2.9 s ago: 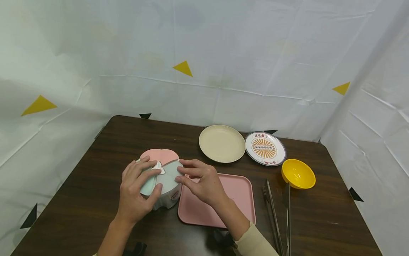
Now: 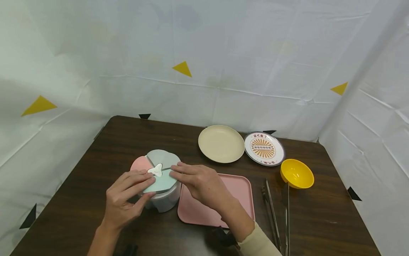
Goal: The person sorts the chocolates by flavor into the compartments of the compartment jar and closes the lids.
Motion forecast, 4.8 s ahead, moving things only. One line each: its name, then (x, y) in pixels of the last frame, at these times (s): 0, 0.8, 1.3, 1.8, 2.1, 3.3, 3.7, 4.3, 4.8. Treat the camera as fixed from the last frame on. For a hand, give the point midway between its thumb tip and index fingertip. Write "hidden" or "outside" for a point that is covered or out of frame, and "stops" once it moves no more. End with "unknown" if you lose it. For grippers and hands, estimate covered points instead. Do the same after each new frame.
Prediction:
metal tongs: (279, 216) (279, 216) (279, 216) (279, 216) (279, 216) (280, 213) (279, 205) (239, 196) (231, 196)
left hand: (158, 183) (153, 171) stops
right hand: (178, 174) (180, 166) (181, 169) (219, 174) (253, 184) (277, 211) (278, 202) (240, 195) (231, 192)

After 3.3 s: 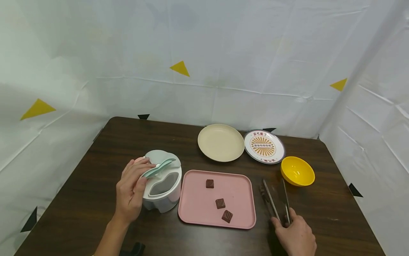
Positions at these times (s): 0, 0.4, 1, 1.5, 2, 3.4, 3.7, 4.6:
metal tongs: (280, 212) (278, 204) (237, 196) (229, 196) (229, 195) (195, 192) (191, 194) (195, 194)
square brown chocolate: (210, 183) (210, 183) (210, 183) (210, 183) (210, 183) (171, 178) (167, 181) hidden
right hand: (278, 209) (278, 200) (240, 194) (231, 191) (231, 191) (207, 192) (202, 194) (207, 193)

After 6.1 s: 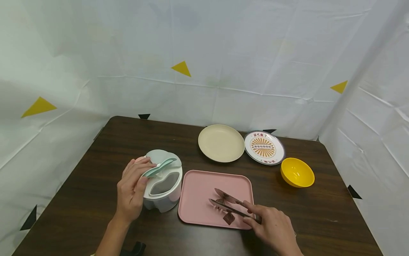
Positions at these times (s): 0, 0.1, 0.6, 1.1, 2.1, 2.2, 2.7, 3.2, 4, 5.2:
metal tongs: (238, 207) (238, 207) (239, 204) (231, 193) (195, 190) (195, 190) (194, 190) (200, 191) (245, 212) (249, 219)
square brown chocolate: (220, 203) (220, 203) (220, 198) (210, 182) (169, 180) (168, 180) hidden hidden hidden hidden
right hand: (242, 208) (243, 209) (245, 205) (238, 195) (203, 191) (202, 191) (202, 192) (209, 192) (251, 211) (256, 219)

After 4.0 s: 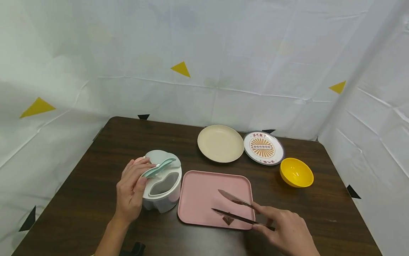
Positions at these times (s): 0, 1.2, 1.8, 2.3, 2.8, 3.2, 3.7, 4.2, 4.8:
metal tongs: (244, 212) (249, 219) (249, 215) (240, 201) (213, 191) (200, 187) (196, 188) (196, 189) (218, 190)
square brown chocolate: (228, 219) (229, 215) (228, 207) (216, 191) (186, 181) (171, 179) (166, 181) hidden hidden
right hand: (250, 211) (256, 219) (256, 215) (247, 203) (222, 192) (209, 188) (204, 188) (205, 189) (225, 190)

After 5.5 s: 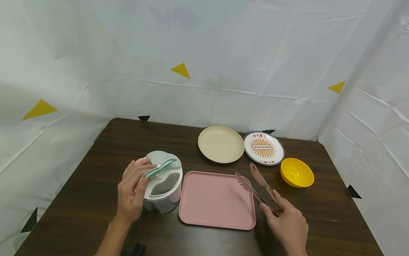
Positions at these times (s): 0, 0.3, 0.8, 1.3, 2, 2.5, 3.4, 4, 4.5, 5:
metal tongs: (265, 196) (277, 201) (284, 206) (284, 208) (280, 212) stops
right hand: (266, 193) (279, 200) (285, 204) (283, 204) (279, 207) (279, 207) (254, 187) (194, 175) (177, 165) (178, 165)

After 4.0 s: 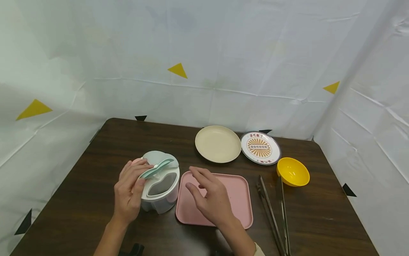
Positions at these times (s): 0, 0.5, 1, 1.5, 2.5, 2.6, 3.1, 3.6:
left hand: (151, 171) (152, 171) (154, 175) (151, 176) (156, 178) stops
right hand: (191, 175) (174, 165) (175, 165) (177, 167) (175, 176) stops

